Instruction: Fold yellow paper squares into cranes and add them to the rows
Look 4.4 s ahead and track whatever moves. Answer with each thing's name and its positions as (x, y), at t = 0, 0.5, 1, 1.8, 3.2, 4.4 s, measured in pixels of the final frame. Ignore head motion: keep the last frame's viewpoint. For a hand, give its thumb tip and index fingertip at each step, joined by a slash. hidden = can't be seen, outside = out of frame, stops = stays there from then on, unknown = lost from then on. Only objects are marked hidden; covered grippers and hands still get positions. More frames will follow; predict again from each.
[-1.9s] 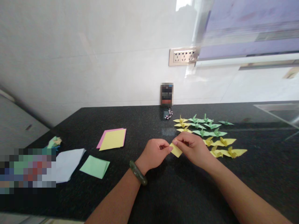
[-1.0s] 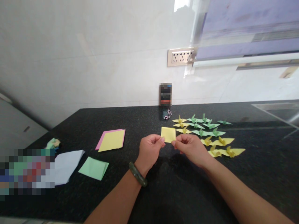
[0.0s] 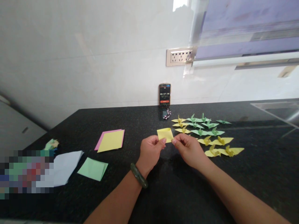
left hand: (166, 138)/(165, 147) (164, 137)/(163, 142) (165, 138)/(164, 142) (168, 139)/(167, 145) (168, 138)/(168, 143) (175, 143)/(175, 149)
right hand: (173, 140)/(175, 146) (169, 142)/(170, 143) (170, 140)/(170, 144) (174, 140)/(172, 143) (174, 140)/(171, 140) (177, 140)/(169, 137)

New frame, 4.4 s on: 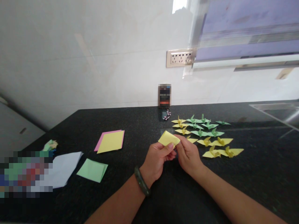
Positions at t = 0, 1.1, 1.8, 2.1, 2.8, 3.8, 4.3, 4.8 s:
folded yellow paper: (169, 139) (167, 137) (171, 135) (169, 135) (167, 136) (172, 143) (174, 146) (169, 144)
left hand: (175, 144)/(175, 150) (172, 143)/(171, 149) (168, 137)/(172, 146) (172, 142)/(175, 149) (171, 143)/(171, 150) (174, 149)/(170, 157) (175, 151)/(170, 159) (165, 139)/(164, 143)
right hand: (177, 141)/(169, 138) (173, 141)/(172, 144) (176, 135)/(178, 144) (175, 136)/(176, 144) (173, 139)/(172, 146) (181, 131)/(180, 137) (173, 138)/(176, 143) (168, 146)/(174, 152)

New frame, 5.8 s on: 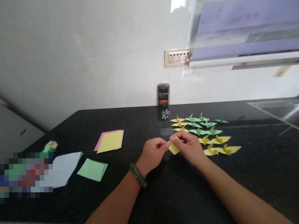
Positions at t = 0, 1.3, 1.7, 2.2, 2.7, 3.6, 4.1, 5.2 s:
folded yellow paper: (174, 147) (168, 135) (168, 138) (164, 143) (168, 144) (163, 149) (163, 149) (164, 151)
left hand: (170, 143)/(168, 149) (162, 134)/(164, 135) (162, 137)/(163, 135) (164, 138)/(164, 137) (166, 140)/(166, 143) (165, 140)/(167, 143) (164, 141)/(165, 144) (167, 140)/(165, 146)
right hand: (171, 138)/(172, 142) (173, 136)/(171, 135) (172, 138)/(170, 136) (170, 143)/(166, 139) (171, 139)/(169, 140) (174, 145)/(165, 144) (174, 148)/(164, 148) (168, 149)/(173, 152)

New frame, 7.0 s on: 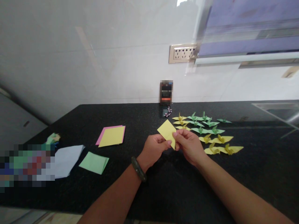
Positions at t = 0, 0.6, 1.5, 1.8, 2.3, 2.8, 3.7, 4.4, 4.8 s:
folded yellow paper: (168, 133) (168, 133) (168, 134) (166, 132) (161, 129) (156, 127) (169, 141) (170, 135) (169, 141)
left hand: (175, 142)/(174, 143) (171, 139)/(171, 146) (171, 141)/(171, 149) (169, 138)/(168, 146) (165, 135)/(165, 143) (162, 131)/(162, 138) (168, 135)/(171, 135) (171, 139)/(167, 138) (168, 137)/(168, 139)
right hand: (173, 133)/(175, 137) (173, 133)/(175, 137) (171, 135)/(178, 145) (170, 136)/(175, 144) (169, 139)/(172, 147) (172, 135)/(173, 144) (178, 131)/(172, 129) (175, 132)/(175, 133) (174, 136)/(172, 136)

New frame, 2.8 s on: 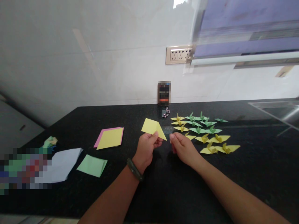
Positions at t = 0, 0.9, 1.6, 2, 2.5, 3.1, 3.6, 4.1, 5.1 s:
folded yellow paper: (154, 128) (167, 142) (168, 136) (168, 141) (168, 142) (164, 145) (163, 145) (162, 145) (165, 146)
left hand: (160, 132)/(161, 139) (166, 136)/(169, 136) (169, 140)/(166, 139) (166, 137)/(166, 139) (165, 137)/(167, 141) (164, 136)/(165, 139) (163, 136)/(163, 138) (163, 135)/(163, 139) (166, 138)/(165, 141)
right hand: (170, 136)/(172, 145) (176, 132)/(170, 130) (173, 133)/(174, 133) (172, 137)/(170, 137) (171, 136)/(171, 137) (173, 142)/(163, 141) (171, 146)/(162, 142) (172, 146)/(162, 142) (171, 138)/(170, 142)

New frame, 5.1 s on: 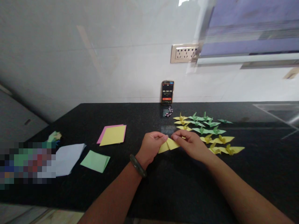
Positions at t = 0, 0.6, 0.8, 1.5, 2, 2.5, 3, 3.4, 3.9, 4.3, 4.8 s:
folded yellow paper: (168, 145) (168, 145) (164, 141) (177, 140) (178, 144) (172, 136) (172, 140) (171, 139) (173, 141) (179, 138) (180, 141)
left hand: (169, 137)/(168, 140) (169, 136)/(168, 140) (165, 133)/(164, 136) (173, 140)/(170, 143) (175, 143)/(173, 150) (166, 133)/(166, 143) (168, 134)/(167, 143) (168, 134)/(167, 144) (168, 135)/(170, 143) (168, 132)/(171, 140) (171, 135)/(175, 144)

